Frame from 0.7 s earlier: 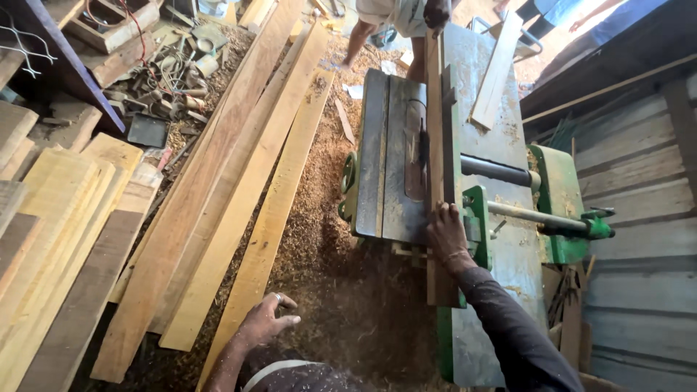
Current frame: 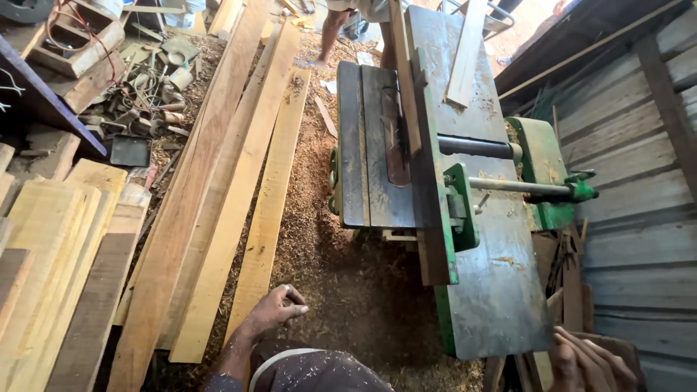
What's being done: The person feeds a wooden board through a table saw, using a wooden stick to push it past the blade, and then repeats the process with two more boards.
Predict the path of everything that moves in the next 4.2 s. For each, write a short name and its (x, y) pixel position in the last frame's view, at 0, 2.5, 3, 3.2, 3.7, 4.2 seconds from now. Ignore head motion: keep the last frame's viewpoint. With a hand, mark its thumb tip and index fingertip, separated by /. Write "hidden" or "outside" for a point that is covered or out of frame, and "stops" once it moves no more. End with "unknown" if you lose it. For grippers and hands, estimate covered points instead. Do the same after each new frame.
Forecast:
right hand: (571, 345)/(566, 340) (427, 328)/(420, 330) (441, 336)/(437, 339) (436, 336)/(433, 336) (495, 295)/(489, 288) (553, 246)/(544, 245)

